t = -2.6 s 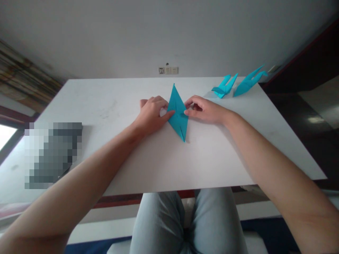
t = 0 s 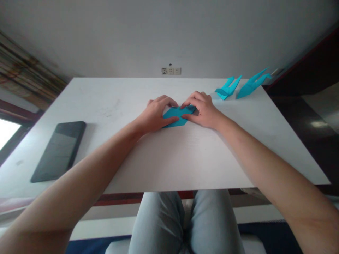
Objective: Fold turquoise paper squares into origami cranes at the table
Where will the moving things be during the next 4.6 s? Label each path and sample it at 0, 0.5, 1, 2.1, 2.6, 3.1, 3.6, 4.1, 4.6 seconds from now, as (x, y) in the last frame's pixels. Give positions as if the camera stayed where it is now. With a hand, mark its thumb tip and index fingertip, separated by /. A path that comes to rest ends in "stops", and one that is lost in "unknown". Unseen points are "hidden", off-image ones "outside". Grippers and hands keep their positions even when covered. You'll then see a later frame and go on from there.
turquoise origami paper: (179, 116) (181, 119) (182, 121) (181, 120) (181, 112) (181, 109) (180, 109) (182, 113) (182, 114)
left hand: (176, 118)/(176, 108) (177, 120)/(177, 115) (178, 121)/(181, 116) (177, 123)/(176, 112) (179, 118)/(171, 107) (179, 114)/(172, 112) (172, 112)/(172, 111) (171, 117)/(176, 113) (175, 122)/(176, 118)
right hand: (182, 116)/(181, 109) (184, 119)/(185, 116) (184, 118)/(184, 114) (183, 117)/(189, 114) (182, 112)/(188, 111) (181, 112)/(180, 99) (184, 111)/(185, 106) (187, 115)/(189, 116) (188, 120)/(188, 119)

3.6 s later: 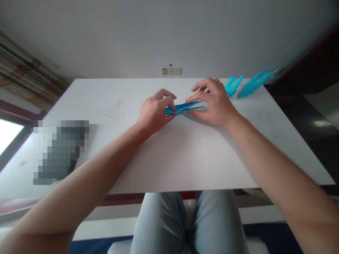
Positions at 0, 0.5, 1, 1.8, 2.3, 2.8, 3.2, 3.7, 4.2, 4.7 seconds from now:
turquoise origami paper: (181, 109) (183, 113) (183, 114) (180, 113) (182, 115) (182, 115) (182, 115) (179, 116) stops
left hand: (173, 112)/(173, 111) (172, 117)/(177, 113) (176, 122)/(177, 118) (176, 116)/(177, 111) (176, 116)/(178, 114) (175, 116)/(172, 112) (174, 116)/(174, 113) (177, 120)/(175, 117) (177, 118)/(180, 115) (174, 115)/(177, 114)
right hand: (185, 112)/(186, 106) (188, 115)/(190, 116) (189, 120)/(189, 119) (184, 118)/(182, 113) (183, 118)/(181, 111) (183, 120)/(183, 114) (185, 118)/(185, 110) (183, 116)/(184, 111) (182, 118)/(182, 116) (181, 119)/(181, 118)

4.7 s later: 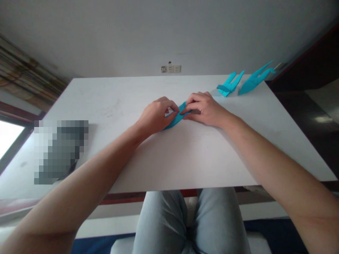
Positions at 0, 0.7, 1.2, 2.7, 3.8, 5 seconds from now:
left hand: (174, 114)/(177, 112) (175, 115)/(171, 112) (177, 115)/(173, 112) (178, 120)/(175, 114) (170, 116)/(177, 112) (177, 113)/(179, 111)
right hand: (181, 117)/(181, 116) (180, 118)/(181, 119) (180, 118)/(181, 118) (183, 117)/(181, 107) (190, 113)/(185, 112) (182, 116)/(186, 114)

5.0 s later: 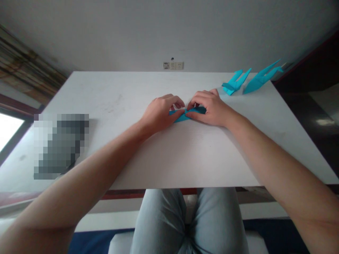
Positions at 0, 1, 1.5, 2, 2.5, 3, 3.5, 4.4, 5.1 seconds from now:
left hand: (180, 111)/(182, 109) (180, 114)/(179, 111) (185, 114)/(179, 111) (176, 118)/(176, 112) (175, 115)/(177, 111) (180, 114)/(179, 111) (176, 115)/(180, 113) (182, 120)/(181, 121) (179, 115)/(183, 116)
right hand: (185, 113)/(189, 112) (187, 114)/(184, 113) (183, 115)/(186, 111) (187, 115)/(187, 111) (187, 115)/(187, 112) (186, 115)/(187, 114) (186, 115)/(187, 114) (187, 124)/(187, 118) (187, 126)/(188, 113)

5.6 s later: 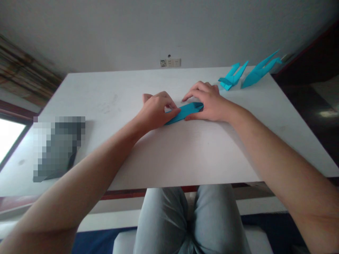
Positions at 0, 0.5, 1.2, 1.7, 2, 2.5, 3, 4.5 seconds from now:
turquoise origami paper: (183, 112) (180, 112) (172, 114) (173, 104) (178, 91) (183, 91) (183, 95) (182, 95)
left hand: (178, 110)/(173, 112) (179, 113)/(177, 110) (176, 114)/(169, 110) (175, 101)/(170, 103) (182, 93)/(169, 94) (187, 87)/(175, 95) (183, 91)/(176, 87) (186, 90)/(175, 90)
right hand: (184, 118)/(184, 102) (182, 115)/(185, 114) (181, 118)/(177, 117) (178, 108)/(176, 101) (179, 98)/(193, 88) (180, 93)/(184, 93) (185, 88)/(183, 89) (184, 92)/(185, 89)

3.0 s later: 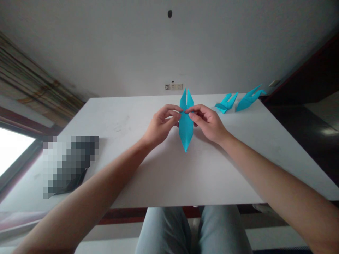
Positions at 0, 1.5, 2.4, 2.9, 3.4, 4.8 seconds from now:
left hand: (185, 116)/(179, 112) (188, 116)/(179, 115) (188, 122)/(179, 112) (186, 122)/(181, 114) (182, 115)/(172, 108) (190, 131)/(182, 115)
right hand: (187, 114)/(186, 114) (187, 117)/(187, 114) (186, 117)/(185, 110) (183, 123)/(182, 112) (185, 117)/(187, 121) (186, 123)/(190, 105)

